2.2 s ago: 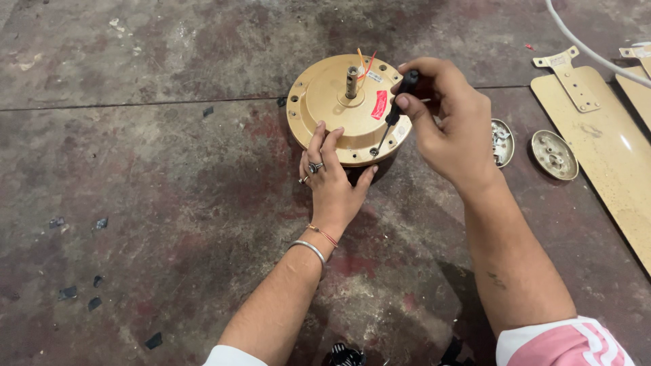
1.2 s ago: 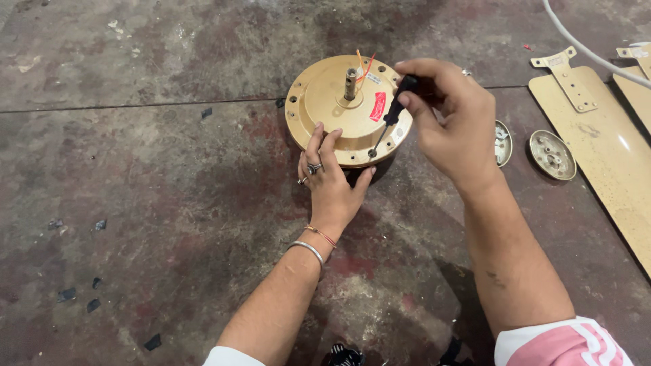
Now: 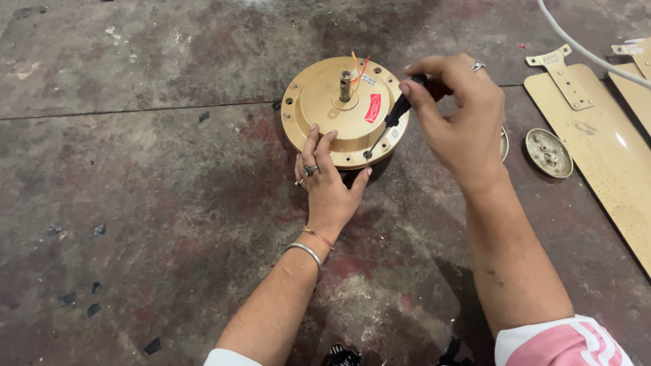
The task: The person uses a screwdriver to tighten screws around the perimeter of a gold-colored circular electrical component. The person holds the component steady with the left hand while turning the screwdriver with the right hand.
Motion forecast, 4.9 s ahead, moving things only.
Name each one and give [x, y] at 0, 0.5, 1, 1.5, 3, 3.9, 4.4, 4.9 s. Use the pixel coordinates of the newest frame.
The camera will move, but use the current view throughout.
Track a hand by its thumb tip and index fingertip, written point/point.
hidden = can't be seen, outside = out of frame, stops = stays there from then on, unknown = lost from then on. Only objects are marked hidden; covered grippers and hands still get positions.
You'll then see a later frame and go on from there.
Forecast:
right hand: [406, 84]/[411, 70] [402, 85]/[398, 70] [402, 87]/[396, 67] [405, 82]/[398, 72] [398, 89]/[397, 70] [390, 102]/[391, 77] [393, 104]/[388, 68] [396, 100]/[393, 76]

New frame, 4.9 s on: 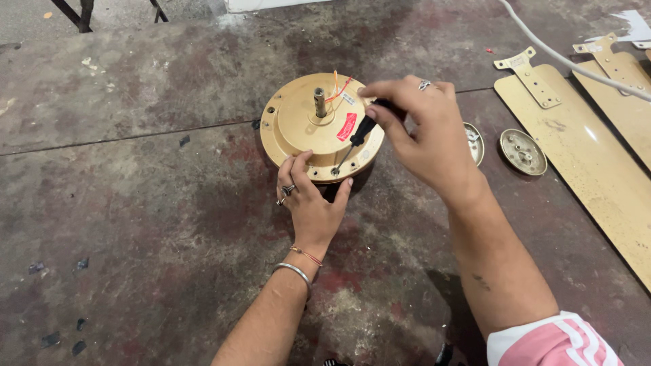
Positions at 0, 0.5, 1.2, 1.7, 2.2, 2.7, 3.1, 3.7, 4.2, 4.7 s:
black-handled screwdriver: [359, 136] [361, 137] [374, 145] [350, 135] [358, 135] [359, 134] [358, 139] [360, 141] [361, 133] [365, 133]
right hand: [368, 116]/[364, 94] [373, 115]/[378, 102] [344, 157]/[396, 151] [359, 115]/[373, 100] [348, 117]/[369, 93] [369, 112]/[366, 84] [366, 112]/[366, 93] [363, 106]/[379, 100] [381, 96]/[391, 88] [374, 103]/[388, 92]

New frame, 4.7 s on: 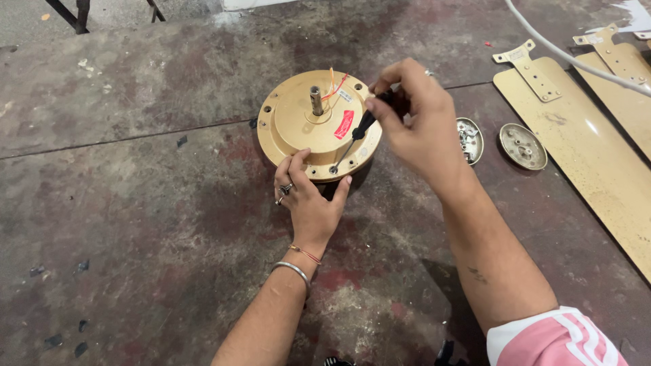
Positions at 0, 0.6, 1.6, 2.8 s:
black-handled screwdriver: [360, 130] [354, 134] [358, 133] [346, 137]
right hand: [368, 99]/[382, 88] [368, 111]/[365, 89] [367, 102]/[372, 82] [372, 97]/[367, 85]

